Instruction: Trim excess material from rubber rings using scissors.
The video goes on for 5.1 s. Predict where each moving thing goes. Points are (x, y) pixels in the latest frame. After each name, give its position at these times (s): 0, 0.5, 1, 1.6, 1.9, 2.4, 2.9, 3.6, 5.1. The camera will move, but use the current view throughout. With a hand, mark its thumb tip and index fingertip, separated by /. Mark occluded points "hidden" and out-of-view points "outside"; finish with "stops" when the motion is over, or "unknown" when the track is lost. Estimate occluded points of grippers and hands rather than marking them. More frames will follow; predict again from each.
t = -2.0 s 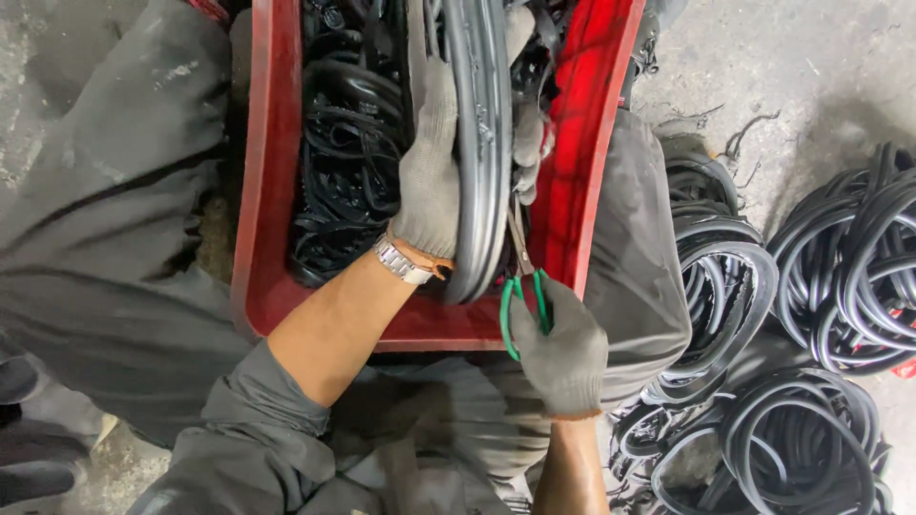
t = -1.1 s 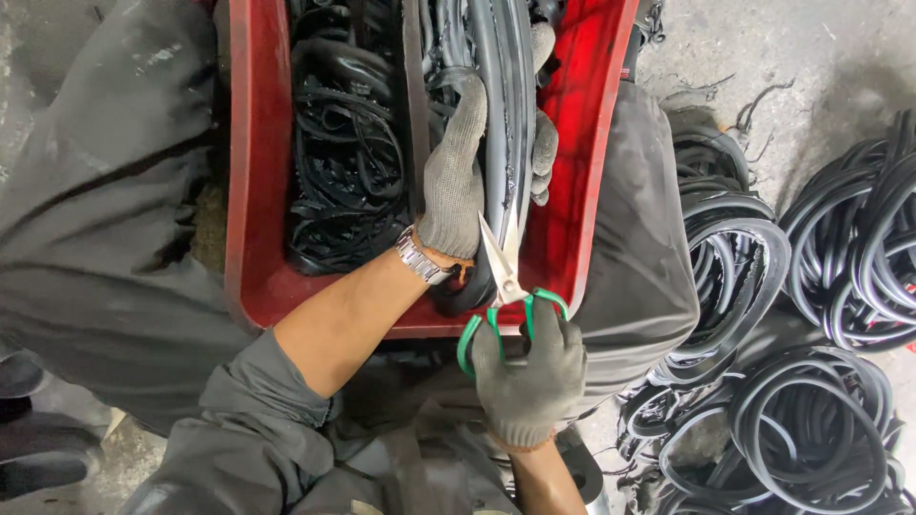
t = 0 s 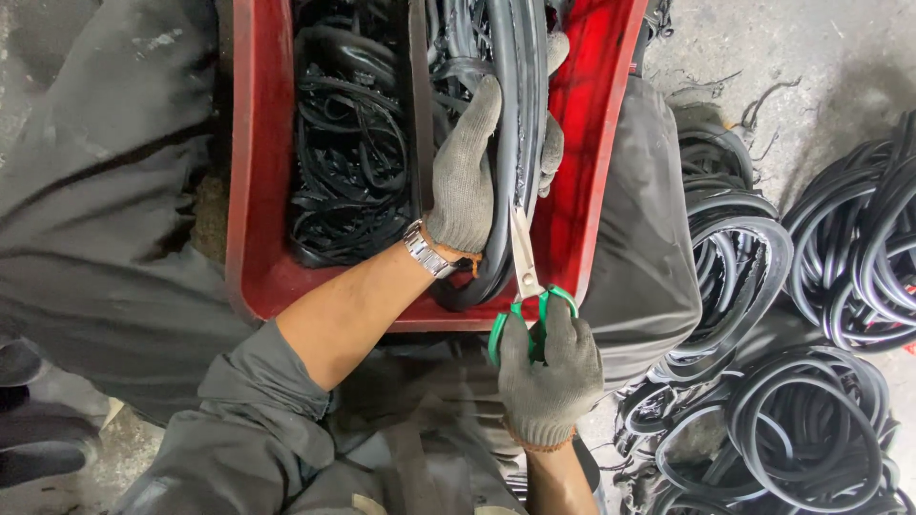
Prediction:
green-handled scissors: (527, 280) (528, 266) (534, 241) (525, 266) (557, 272) (544, 261) (503, 284) (527, 279) (526, 281)
bunch of black rubber rings: (515, 126) (513, 126) (519, 125) (506, 130) (558, 107) (519, 117) (509, 126) (517, 128) (515, 133)
left hand: (488, 86)/(558, 59) (485, 91)/(553, 57) (493, 94)/(559, 61) (456, 3)/(535, 21) (487, 27)/(594, 103) (492, 71)/(540, 87) (486, 77)/(530, 66) (485, 88)/(541, 93) (483, 99)/(566, 101)
right hand: (510, 316)/(547, 293) (510, 300)/(552, 281) (514, 277)/(561, 257) (525, 308)/(540, 274) (561, 293)/(539, 283) (533, 293)/(553, 272) (474, 317)/(526, 297) (505, 316)/(549, 288) (507, 314)/(540, 301)

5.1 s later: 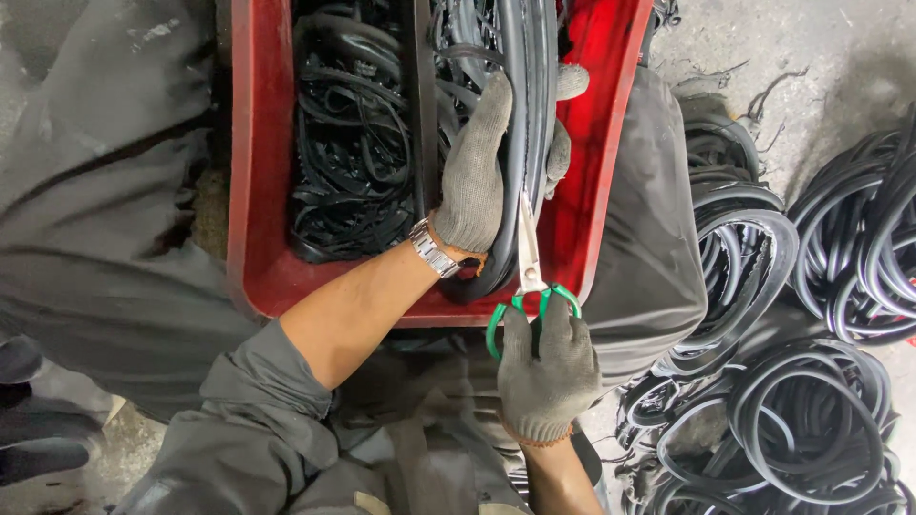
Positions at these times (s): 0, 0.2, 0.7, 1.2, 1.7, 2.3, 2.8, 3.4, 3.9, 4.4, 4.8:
green-handled scissors: (531, 276) (533, 271) (535, 253) (540, 233) (550, 204) (560, 148) (571, 171) (558, 221) (499, 222) (496, 211) (504, 206)
bunch of black rubber rings: (524, 122) (525, 123) (525, 121) (523, 119) (524, 117) (526, 115) (535, 92) (520, 52) (474, 57) (499, 63) (499, 64)
left hand: (492, 85)/(579, 88) (495, 89)/(578, 84) (495, 89)/(574, 80) (495, 93)/(573, 85) (499, 94)/(566, 99) (498, 89)/(564, 87) outside outside/(560, 11) outside outside outside
right hand: (510, 309)/(545, 297) (511, 302)/(549, 293) (515, 285)/(557, 271) (523, 273)/(567, 254) (534, 250)/(579, 233) (547, 196)/(590, 175) (552, 225)/(584, 204) (570, 254)/(532, 246) (479, 261)/(529, 234) (465, 243)/(522, 224) (486, 241)/(520, 224)

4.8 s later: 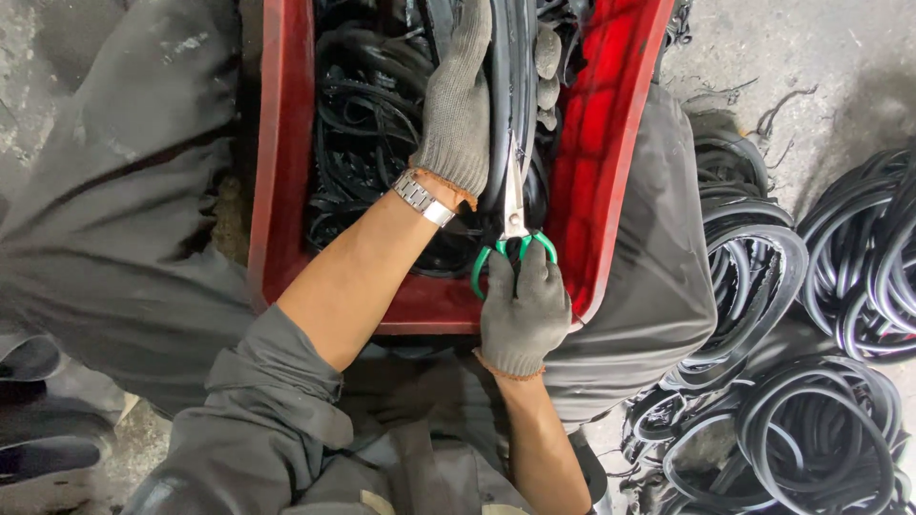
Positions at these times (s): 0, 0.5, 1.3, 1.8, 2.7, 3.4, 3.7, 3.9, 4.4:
green-handled scissors: (514, 222) (509, 237) (524, 263) (521, 235) (525, 231) (549, 247) (536, 250) (538, 245) (538, 230)
bunch of black rubber rings: (510, 89) (513, 95) (525, 103) (521, 103) (532, 102) (539, 105) stops
left hand: (475, 6)/(533, 27) (476, 1)/(529, 21) (490, 12)/(560, 27) (485, 31)/(557, 24) (509, 51)/(579, 38) (514, 60)/(589, 50) (519, 70)/(593, 66) (521, 69)/(591, 67) (516, 75)/(584, 77)
right hand: (496, 256)/(529, 240) (486, 270)/(535, 248) (502, 295)/(540, 275) (500, 266)/(541, 251) (496, 261)/(551, 244) (533, 281)/(563, 261) (514, 280)/(557, 264) (516, 274)/(559, 260) (517, 261)/(559, 250)

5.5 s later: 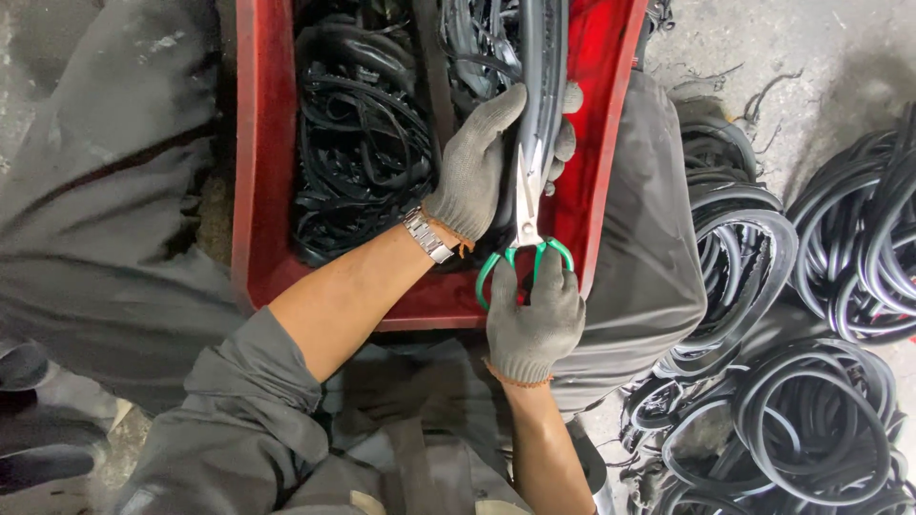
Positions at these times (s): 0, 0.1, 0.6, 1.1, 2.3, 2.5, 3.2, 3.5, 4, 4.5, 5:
green-handled scissors: (527, 230) (529, 226) (524, 244) (520, 253) (538, 245) (536, 249) (538, 224) (541, 222) (543, 238) (538, 245) (541, 233)
left hand: (513, 86)/(575, 103) (511, 85)/(570, 102) (494, 49)/(556, 60) (498, 66)/(561, 49) (511, 79)/(587, 76) (511, 82)/(579, 103) (515, 105)/(574, 123) (517, 107)/(576, 121) (507, 75)/(567, 83) (510, 77)/(566, 87) (515, 84)/(566, 94)
right hand: (500, 263)/(547, 246) (506, 259)/(542, 247) (500, 277)/(545, 254) (486, 286)/(545, 260) (522, 280)/(553, 258) (513, 279)/(555, 259) (507, 257)/(556, 245) (515, 254)/(559, 238) (526, 267)/(555, 263) (517, 276)/(556, 260) (517, 262)/(552, 260)

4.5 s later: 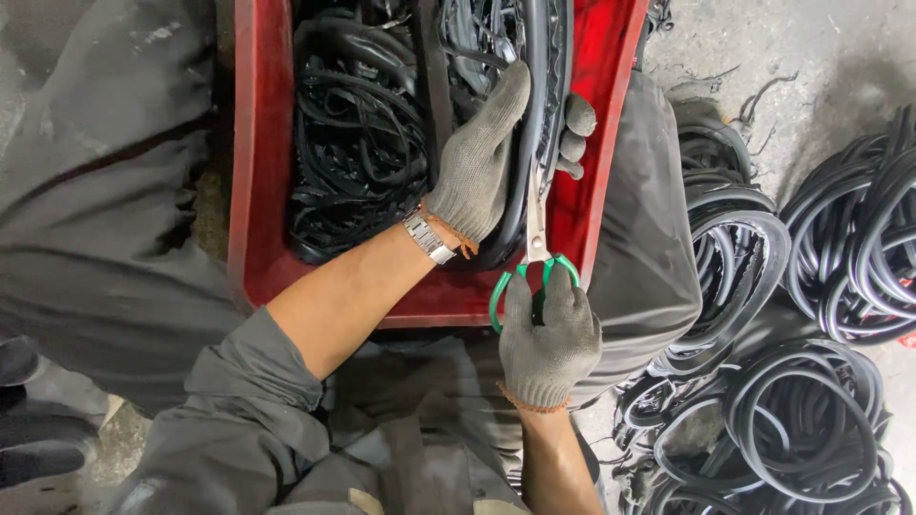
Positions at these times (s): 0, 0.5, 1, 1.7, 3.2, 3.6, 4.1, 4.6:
green-handled scissors: (537, 245) (540, 232) (542, 214) (542, 221) (553, 216) (566, 264) (519, 232) (521, 212)
bunch of black rubber rings: (541, 107) (545, 106) (547, 106) (549, 105) (534, 110) (622, 61) (527, 92) (527, 89)
left hand: (512, 74)/(567, 86) (516, 82)/(568, 92) (518, 86)/(566, 93) (523, 91)/(581, 66) outside outside (496, 0)/(556, 24) (499, 14)/(566, 24)
right hand: (515, 275)/(555, 260) (515, 261)/(551, 259) (519, 245)/(555, 240) (518, 254)/(554, 246) (541, 254)/(566, 235) (538, 288)/(568, 274) (494, 259)/(536, 242) (497, 245)/(537, 229)

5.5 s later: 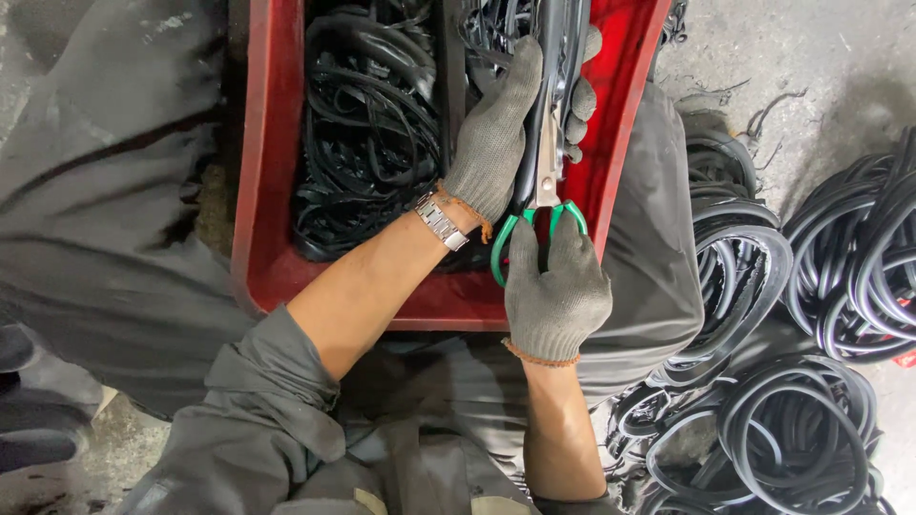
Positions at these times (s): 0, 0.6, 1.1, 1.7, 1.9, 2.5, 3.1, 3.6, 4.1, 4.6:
green-handled scissors: (547, 187) (576, 131) (534, 225) (536, 280) (534, 274) (548, 285) (549, 260) (583, 269) (542, 323) (529, 326)
bunch of black rubber rings: (552, 97) (552, 104) (516, 107) (552, 130) (551, 137) (559, 145) (556, 147) (566, 137) (535, 135) (533, 174)
left hand: (526, 51)/(596, 43) (534, 71)/(583, 75) outside (519, 88)/(585, 100) (519, 97)/(582, 101) (529, 115)/(604, 105) (526, 120)/(603, 117) (536, 120)/(609, 128) (496, 123)/(556, 114) (503, 187)/(536, 168)
right hand: (521, 221)/(568, 207) (557, 173)/(586, 166) (525, 264)/(549, 241) (501, 311)/(549, 306) (502, 303)/(540, 306) (520, 315)/(555, 310) (527, 291)/(555, 287) (570, 297)/(583, 276) (531, 356)/(539, 327) (503, 363)/(550, 352)

